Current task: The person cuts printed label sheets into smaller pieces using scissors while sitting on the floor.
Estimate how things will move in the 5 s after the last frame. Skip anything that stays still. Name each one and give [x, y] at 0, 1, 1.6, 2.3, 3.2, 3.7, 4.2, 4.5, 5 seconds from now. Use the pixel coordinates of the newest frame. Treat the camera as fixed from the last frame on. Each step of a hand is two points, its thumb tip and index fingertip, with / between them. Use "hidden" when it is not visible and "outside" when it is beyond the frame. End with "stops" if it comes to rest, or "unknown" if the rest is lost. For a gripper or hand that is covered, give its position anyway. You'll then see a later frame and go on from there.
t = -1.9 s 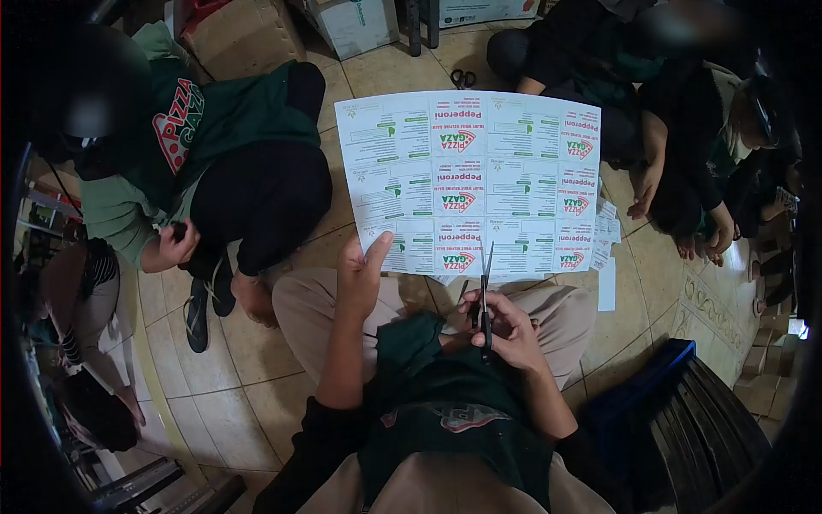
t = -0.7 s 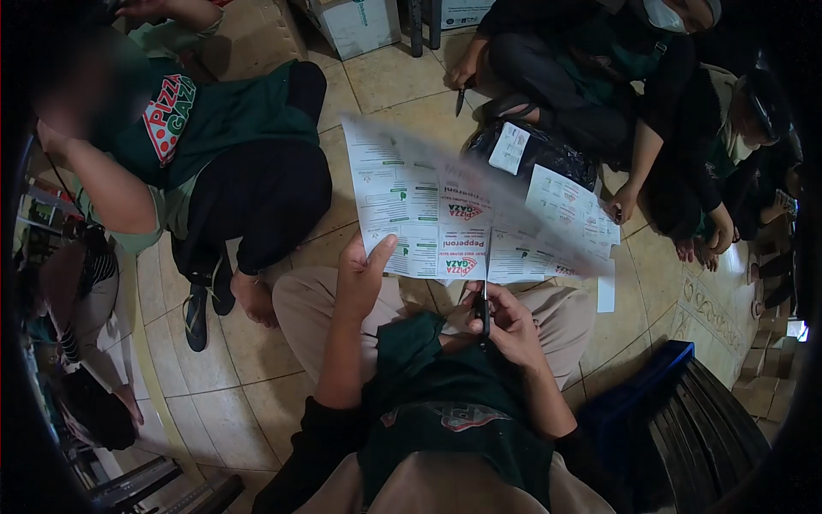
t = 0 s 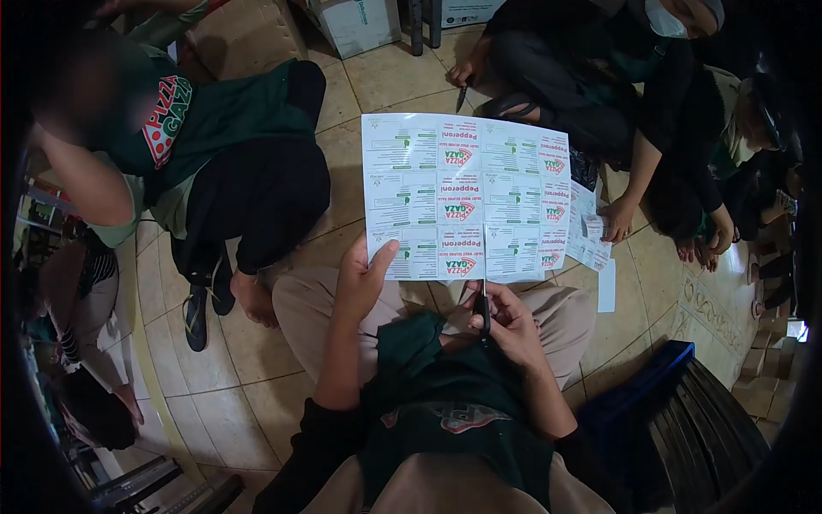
black-handled scissors: [485, 296] [493, 295] [493, 302] [519, 258] [393, 310] [401, 306] [398, 312] [395, 316] [389, 321]
printed pizza label sheet: [467, 198] hidden [478, 208] [500, 195] [375, 259] [380, 263] [379, 265] [377, 268] [371, 272]
right hand: [473, 320]/[473, 287] [476, 313]/[480, 272] [477, 309]/[479, 275] [503, 275]/[505, 234] [399, 322]/[386, 297] [396, 317]/[387, 295] [394, 321]/[385, 298] [396, 326]/[384, 304] [390, 334]/[380, 310]

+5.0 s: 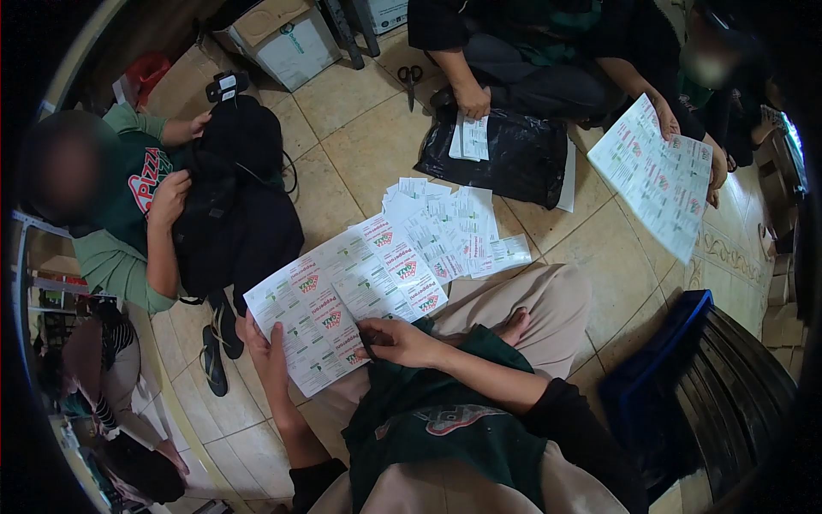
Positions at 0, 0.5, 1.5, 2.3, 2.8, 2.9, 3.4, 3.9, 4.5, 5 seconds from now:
black-handled scissors: [363, 339] [389, 337] [406, 335] [407, 327] [407, 318] [407, 317] [409, 309] [411, 306] [411, 291] [440, 230]
printed pizza label sheet: [343, 296] [345, 285] [295, 309] [296, 309] [285, 316] [281, 318] [284, 323] [291, 327] [303, 329] [255, 383]
left hand: [279, 324]/[254, 305] [298, 309]/[280, 286] [307, 306]/[295, 283] [315, 309]/[303, 286] [320, 308]/[309, 284] [321, 308]/[310, 285] [326, 310]/[319, 287] [333, 313]/[326, 289] [337, 314]/[334, 292] [290, 364]/[268, 327]
right hand: [366, 352]/[354, 330] [389, 352]/[372, 322] [401, 354]/[389, 319] [398, 346]/[387, 312] [397, 336]/[389, 304] [395, 334]/[388, 303] [398, 324]/[392, 295] [398, 319]/[394, 294] [403, 312]/[400, 290] [433, 239]/[430, 231]

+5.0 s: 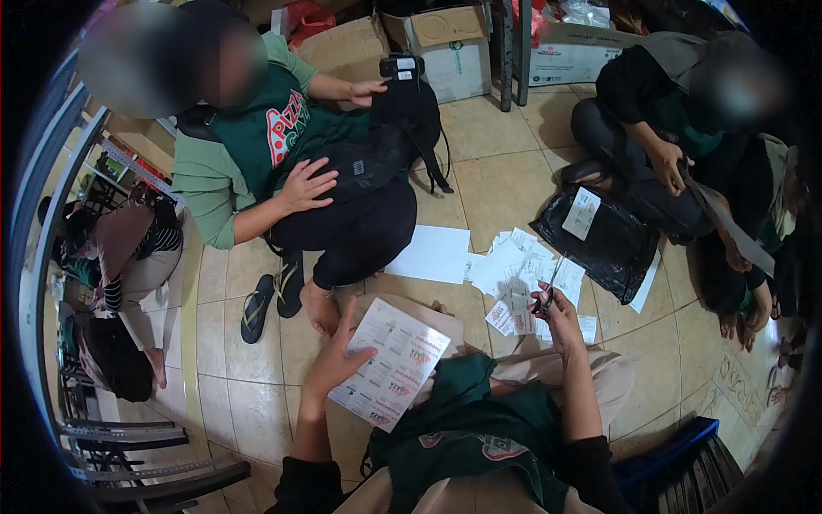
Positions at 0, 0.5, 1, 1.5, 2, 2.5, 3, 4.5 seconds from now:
black-handled scissors: [548, 290] [490, 290] [515, 304] [508, 309] [507, 307] [541, 320] [576, 321] [552, 334]
printed pizza label sheet: [389, 364] [422, 373] stops
cut section of pizza label sheet: [428, 253] [428, 253] [428, 253] [429, 262] [430, 261] [497, 251] [517, 293] [498, 257]
left hand: [378, 352]/[369, 310] [424, 324]/[414, 288] [474, 283]/[446, 251] [466, 287]/[455, 261] [457, 274]/[452, 266] [485, 263]/[488, 245] [485, 293]/[493, 276] [465, 273]/[471, 269]
right hand: [542, 296]/[538, 287] [487, 295]/[488, 289] [510, 310]/[517, 311] [504, 314]/[511, 313] [503, 315]/[510, 314] [553, 297]/[544, 285] [557, 308]/[556, 307] [556, 339]/[559, 315]

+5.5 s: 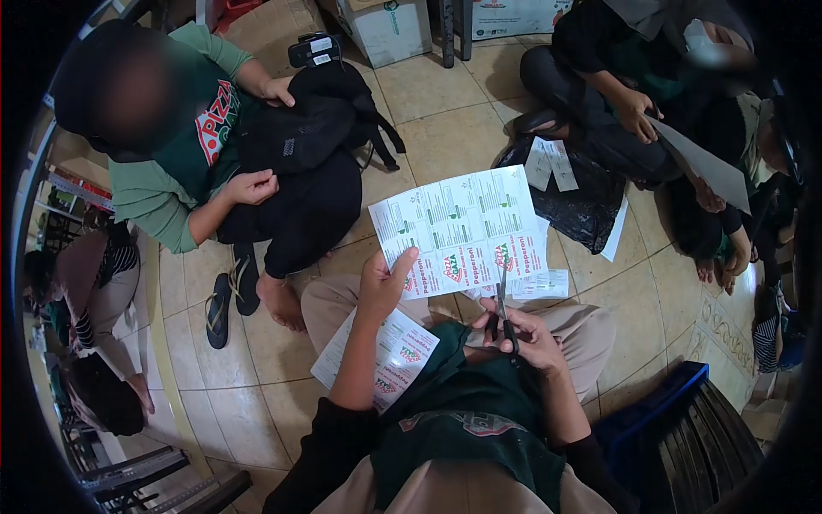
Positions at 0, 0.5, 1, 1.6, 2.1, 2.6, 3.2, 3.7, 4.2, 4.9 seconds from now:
black-handled scissors: [501, 312] [499, 309] [496, 309] [496, 316] [501, 315] [501, 314] [506, 317] [507, 317] [513, 317] [519, 314]
cut section of pizza label sheet: [457, 233] [459, 235] [456, 235] [456, 236] [466, 245] [464, 245] [469, 259] [466, 258] [477, 274] [472, 285]
left hand: [413, 251]/[418, 247] [413, 253]/[419, 250] [412, 253]/[417, 250] [416, 254]/[420, 251] [423, 259]/[427, 255] [423, 260]/[428, 257] [432, 272]/[437, 269] [436, 273]/[439, 270] [445, 282]/[448, 279] [453, 291]/[458, 288]
right hand: [497, 349]/[487, 301] [496, 347]/[485, 301] [493, 344]/[486, 302] [491, 339]/[485, 301] [493, 332]/[489, 298] [497, 326]/[509, 302] [496, 329]/[500, 285] [497, 326]/[498, 288] [503, 318]/[503, 286] [507, 310]/[508, 280]

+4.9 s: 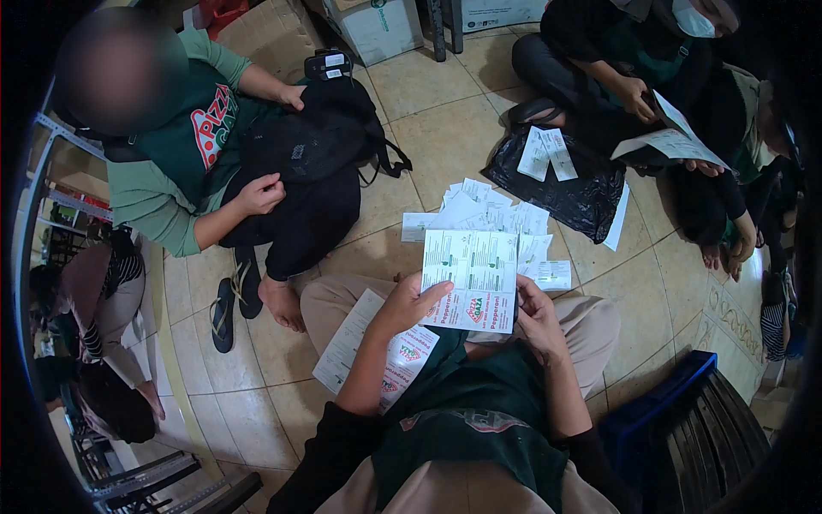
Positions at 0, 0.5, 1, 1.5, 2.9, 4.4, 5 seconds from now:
black-handled scissors: [518, 308] [495, 310] [476, 322] [471, 320] [472, 325] [481, 313] [486, 313]
cut section of pizza label sheet: [469, 280] [444, 247] [440, 243] [445, 245] [453, 255] [462, 274] [461, 283]
left hand: [448, 287]/[454, 284] [430, 263]/[433, 257] [424, 259]/[427, 254] [429, 260]/[431, 255] [438, 270]/[440, 266] [461, 291]/[463, 280] [467, 297]/[470, 285]
right hand: [505, 305]/[505, 274] [492, 330]/[486, 308] [479, 362]/[463, 327] [475, 353]/[458, 319] [466, 342]/[459, 313] [471, 328]/[474, 300] [475, 321]/[479, 294]

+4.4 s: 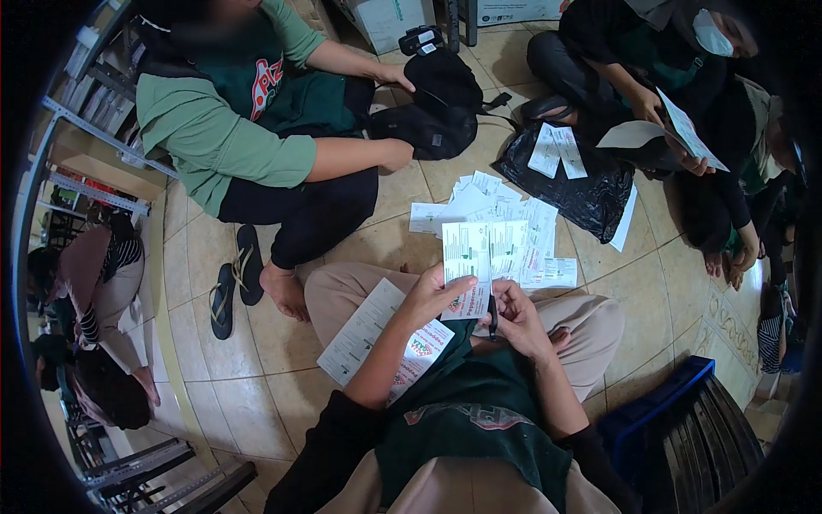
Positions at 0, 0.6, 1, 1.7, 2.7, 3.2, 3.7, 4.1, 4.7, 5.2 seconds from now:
black-handled scissors: [493, 306] [498, 305] [497, 303] [515, 284] [458, 322] [549, 274] [560, 272] [548, 279] [494, 313] [498, 308]
printed pizza label sheet: [385, 341] [385, 341] [385, 341] [385, 341] [385, 341] [467, 293] [479, 259] [472, 255] [450, 229] [457, 237]
left hand: [473, 282]/[476, 272] [480, 289]/[483, 277] [480, 287]/[482, 276] [481, 276]/[472, 259] [416, 233]/[431, 221] [420, 257]/[422, 261] [429, 256]/[438, 250] [428, 252]/[429, 249] [407, 237]/[410, 235] [414, 240]/[415, 237]
right hand: [482, 320]/[486, 292] [486, 314]/[491, 286] [488, 308]/[491, 284] [509, 287]/[514, 275] [473, 336]/[443, 328] [570, 303]/[525, 276] [581, 291]/[544, 266] [553, 297]/[530, 268] [495, 349]/[481, 307] [501, 344]/[484, 302]

